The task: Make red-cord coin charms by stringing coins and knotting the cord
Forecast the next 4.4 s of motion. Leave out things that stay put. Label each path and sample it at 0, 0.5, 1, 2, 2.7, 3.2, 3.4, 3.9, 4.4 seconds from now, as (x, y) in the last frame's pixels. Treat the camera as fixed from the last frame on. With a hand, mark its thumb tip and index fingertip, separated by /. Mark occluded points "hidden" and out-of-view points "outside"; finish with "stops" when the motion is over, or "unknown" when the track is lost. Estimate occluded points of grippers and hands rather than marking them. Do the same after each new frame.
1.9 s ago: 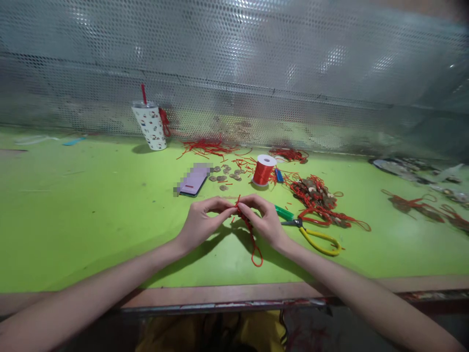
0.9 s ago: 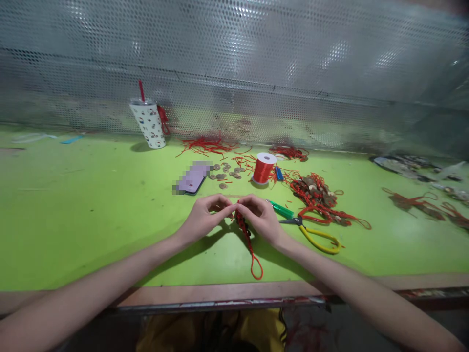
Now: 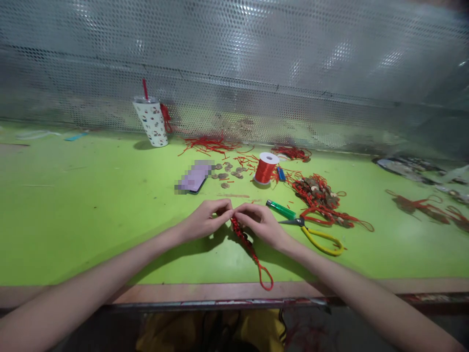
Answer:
red-cord coin charm: (241, 234) (240, 226) (243, 224) (245, 220) (244, 218) (245, 225) (245, 222) (245, 219) (246, 213)
left hand: (237, 211)/(228, 222) (231, 206)/(228, 214) (229, 204)/(227, 212) (231, 223)/(233, 226) (227, 209)/(229, 215) (230, 230)/(229, 235) (232, 235)/(232, 235) (230, 222)/(235, 225) (240, 217)/(238, 218)
right hand: (234, 215)/(231, 220) (232, 217)/(231, 216) (234, 213)/(235, 218) (234, 218)/(233, 218) (239, 208)/(237, 214) (241, 213)/(236, 217) (240, 223)/(238, 221) (241, 219)/(238, 217) (241, 213)/(239, 210)

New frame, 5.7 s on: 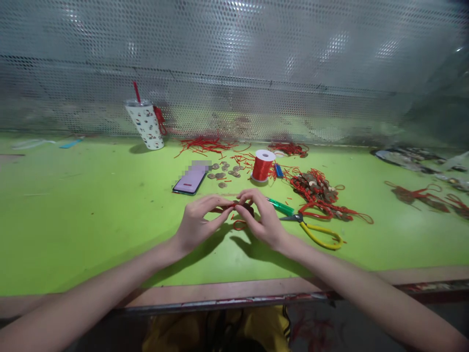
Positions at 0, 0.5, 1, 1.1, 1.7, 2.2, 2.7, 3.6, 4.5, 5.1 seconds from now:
red-cord coin charm: (243, 208) (237, 210) (237, 209) (237, 209) (233, 210) (233, 209) (235, 211) (214, 202) (214, 197) (214, 198)
yellow-handled scissors: (311, 228) (311, 228) (311, 228) (311, 228) (311, 228) (311, 228) (309, 227) (245, 216) (238, 214) (243, 214)
left hand: (233, 210)/(236, 207) (234, 213)/(237, 210) (233, 213)/(234, 210) (233, 213)/(234, 210) (230, 215)/(233, 216) (227, 211)/(230, 212) (229, 213)/(233, 213) (222, 193)/(223, 193) stops
right hand: (237, 207)/(239, 206) (237, 207)/(236, 211) (237, 206)/(237, 210) (237, 206)/(237, 211) (235, 207)/(236, 215) (262, 206)/(260, 203) (317, 229)/(316, 224) (234, 223)/(253, 228) (226, 209)/(242, 225) (228, 211)/(247, 225)

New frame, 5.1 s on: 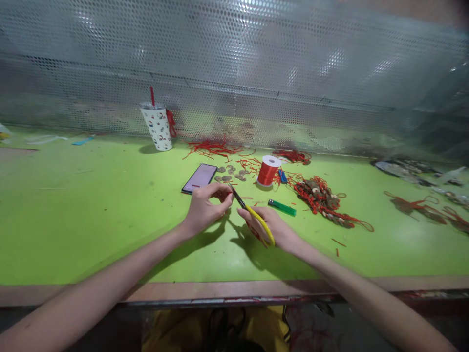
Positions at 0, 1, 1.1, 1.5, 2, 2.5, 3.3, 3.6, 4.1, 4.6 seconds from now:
red-cord coin charm: (224, 198) (223, 200) (223, 199) (223, 200) (224, 202) (228, 206) (234, 213) stops
yellow-handled scissors: (254, 214) (253, 216) (253, 216) (254, 215) (283, 198) (291, 205) (307, 217) stops
green lighter: (282, 207) (282, 207) (282, 207) (282, 207) (282, 207) (282, 207) (282, 207) (282, 207) (282, 207) (270, 206)
left hand: (232, 196)/(234, 195) (234, 199)/(234, 199) (234, 200)/(234, 199) (235, 198)/(235, 198) (236, 203)/(236, 202) (236, 207)/(238, 209) (239, 216)/(242, 215) stops
right hand: (236, 212)/(254, 227) (235, 213)/(250, 227) (235, 213)/(251, 228) (236, 211)/(253, 227) (281, 200)/(293, 202) (274, 203)/(276, 209) (244, 214)/(241, 218) (243, 213)/(242, 215) (241, 210)/(243, 218) (266, 202)/(272, 201)

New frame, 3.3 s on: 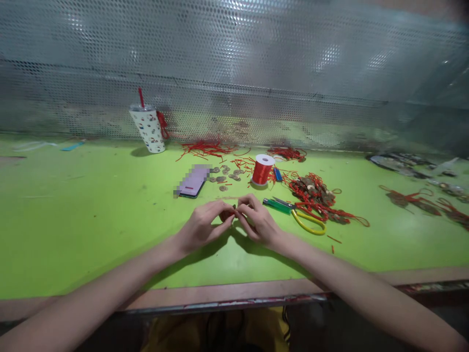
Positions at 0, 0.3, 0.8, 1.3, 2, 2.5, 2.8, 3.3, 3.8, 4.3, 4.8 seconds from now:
green lighter: (277, 205) (277, 205) (277, 205) (264, 205) (248, 205) stops
right hand: (238, 215)/(235, 219) (237, 214)/(236, 217) (235, 211)/(236, 219) (261, 201)/(267, 200) (239, 208)/(243, 208) (236, 211)/(237, 213) stops

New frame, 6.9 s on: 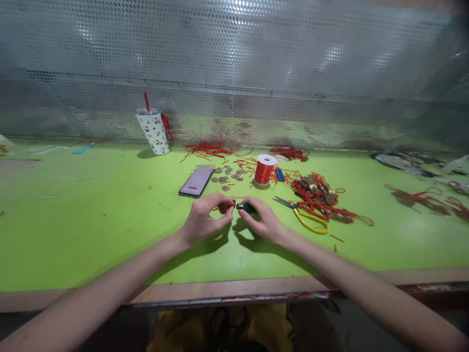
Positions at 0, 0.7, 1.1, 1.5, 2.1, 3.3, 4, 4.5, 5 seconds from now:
right hand: (238, 211)/(240, 212) (239, 210)/(241, 212) (243, 203)/(247, 208) (243, 208)/(245, 209) (238, 211)/(239, 211) (245, 206)/(253, 204) (251, 204)/(247, 204) (243, 210)/(238, 211) (242, 211)/(237, 212)

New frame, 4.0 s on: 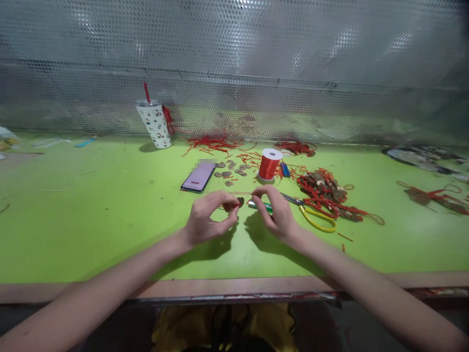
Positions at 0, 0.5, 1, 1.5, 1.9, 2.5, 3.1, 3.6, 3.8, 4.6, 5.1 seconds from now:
green lighter: (263, 206) (263, 206) (263, 206) (263, 206) (263, 206) (263, 206) (263, 206) (263, 206) (263, 206) (261, 206) (258, 197)
right hand: (255, 200)/(251, 200) (247, 207)/(241, 208) (245, 207)/(240, 209) (245, 207)/(241, 210) (245, 203)/(242, 208) (245, 203)/(244, 208) (245, 203)/(245, 207) (245, 201)/(247, 206) (244, 201)/(246, 208) (252, 207)/(258, 205) (249, 202)/(248, 197)

